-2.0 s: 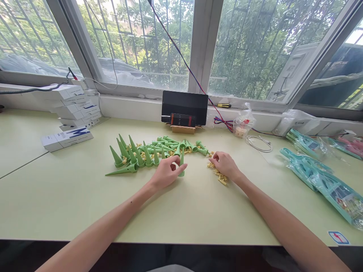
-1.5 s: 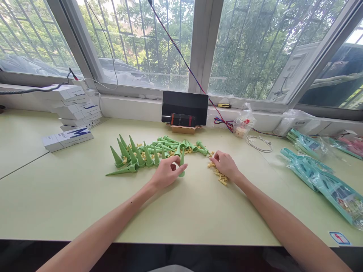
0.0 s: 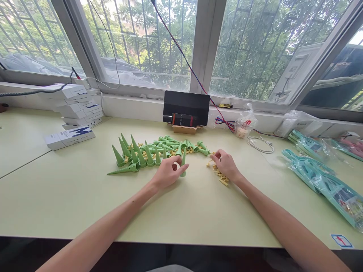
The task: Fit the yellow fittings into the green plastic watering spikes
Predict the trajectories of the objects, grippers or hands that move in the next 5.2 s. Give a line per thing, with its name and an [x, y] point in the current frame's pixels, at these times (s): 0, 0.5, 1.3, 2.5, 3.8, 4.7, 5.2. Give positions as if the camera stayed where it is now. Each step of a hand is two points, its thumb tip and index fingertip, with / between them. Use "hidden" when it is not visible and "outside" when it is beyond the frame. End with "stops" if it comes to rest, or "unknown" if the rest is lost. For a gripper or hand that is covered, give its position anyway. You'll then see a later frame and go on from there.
small yellow fitting: [212, 155] [213, 154] [199, 166] [192, 168] [192, 170] stops
left hand: [188, 165]/[179, 169] [188, 165]/[179, 170] [188, 162]/[182, 169] [189, 164]/[185, 170] [191, 166]/[185, 170] stops
right hand: [211, 155]/[215, 159] [213, 151]/[216, 157] [202, 162]/[200, 166] [195, 170]/[192, 170] [194, 171]/[193, 173] [194, 171]/[195, 177] [194, 170]/[195, 177]

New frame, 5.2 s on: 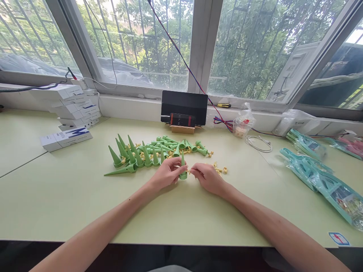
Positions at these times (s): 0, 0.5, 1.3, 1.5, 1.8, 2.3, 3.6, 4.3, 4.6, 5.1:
left hand: [189, 167]/[185, 171] [189, 166]/[187, 170] [186, 170]/[185, 170] [186, 170]/[183, 172] [185, 170]/[182, 174] [185, 172]/[181, 175] [188, 173]/[192, 172] [187, 168]/[191, 168] [187, 169]/[189, 171] [187, 169]/[185, 175]
right hand: [192, 170]/[193, 177] [190, 173]/[190, 173] [191, 174]/[192, 173] [191, 174]/[192, 173] [191, 175]/[192, 173] [191, 175]/[194, 177] [193, 168]/[202, 177] [193, 165]/[194, 178] [191, 168]/[193, 180] [192, 170]/[194, 181]

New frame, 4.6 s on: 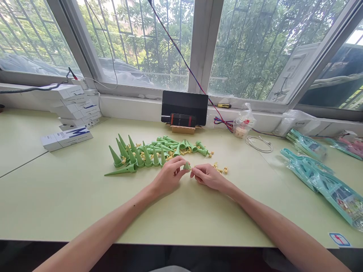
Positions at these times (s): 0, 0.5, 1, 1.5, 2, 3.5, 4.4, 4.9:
green plastic watering spike: [187, 166] [187, 167] [186, 172] [186, 174] [185, 173] [187, 168] stops
left hand: [187, 169]/[189, 171] [188, 169]/[186, 175] [189, 170]/[184, 178] [190, 172]/[181, 178] [190, 172]/[185, 175] [189, 169]/[188, 166] [188, 172]/[187, 172] [187, 171]/[189, 172]
right hand: [192, 169]/[193, 180] [192, 171]/[194, 181] [193, 174]/[197, 182] [193, 176]/[202, 180] [192, 175]/[202, 181] [193, 171]/[194, 177] [195, 172]/[201, 180] [192, 170]/[195, 180]

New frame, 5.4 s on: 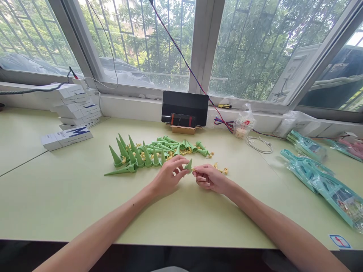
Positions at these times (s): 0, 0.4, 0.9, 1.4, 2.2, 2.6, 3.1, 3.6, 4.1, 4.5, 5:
green plastic watering spike: [189, 165] [189, 168] [188, 172] [188, 173] [187, 173] [188, 171] [189, 166] [189, 166] [189, 167] stops
left hand: [189, 170]/[192, 167] [190, 170]/[190, 172] [191, 172]/[188, 176] [190, 173]/[187, 178] [189, 174]/[184, 178] [189, 169]/[187, 174] [193, 174]/[191, 177] [190, 174]/[192, 173] [188, 172]/[194, 171] [188, 170]/[196, 165] [189, 169]/[195, 169]

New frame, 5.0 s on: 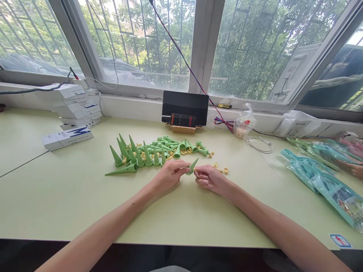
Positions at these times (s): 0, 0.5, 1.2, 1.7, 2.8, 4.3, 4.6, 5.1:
left hand: [190, 169]/[195, 169] [190, 170]/[192, 173] [191, 170]/[188, 173] [191, 169]/[188, 173] [193, 171]/[192, 179] [194, 171]/[192, 181] [194, 171]/[191, 180] [188, 167]/[186, 167]
right hand: [195, 168]/[199, 176] [194, 169]/[198, 178] [192, 170]/[196, 182] [192, 172]/[196, 182] [188, 178]/[195, 181] [188, 178]/[195, 181] [188, 177]/[195, 181] [202, 160]/[206, 169]

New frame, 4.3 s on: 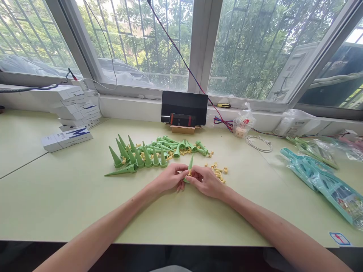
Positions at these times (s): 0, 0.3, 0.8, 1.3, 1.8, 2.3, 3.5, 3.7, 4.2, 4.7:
green plastic watering spike: [189, 168] [190, 168] [184, 168] [182, 172] stops
small yellow fitting: [206, 165] [206, 165] [206, 165] [206, 165] [206, 165] [205, 165] [193, 167] stops
left hand: [193, 171]/[191, 181] [193, 171]/[191, 180] [187, 167]/[185, 167] [183, 166]/[182, 166] [184, 162]/[182, 166] [183, 166]/[188, 167] [188, 169]/[193, 165] [189, 168]/[193, 164] [189, 168]/[191, 172] [188, 168]/[189, 173]
right hand: [188, 178]/[195, 181] [188, 177]/[194, 181] [201, 160]/[205, 168] [210, 153]/[214, 162] [207, 157]/[209, 161] [203, 165]/[205, 164] [196, 171]/[192, 173] [196, 172]/[191, 173] [195, 170]/[191, 169] [194, 170]/[192, 170]

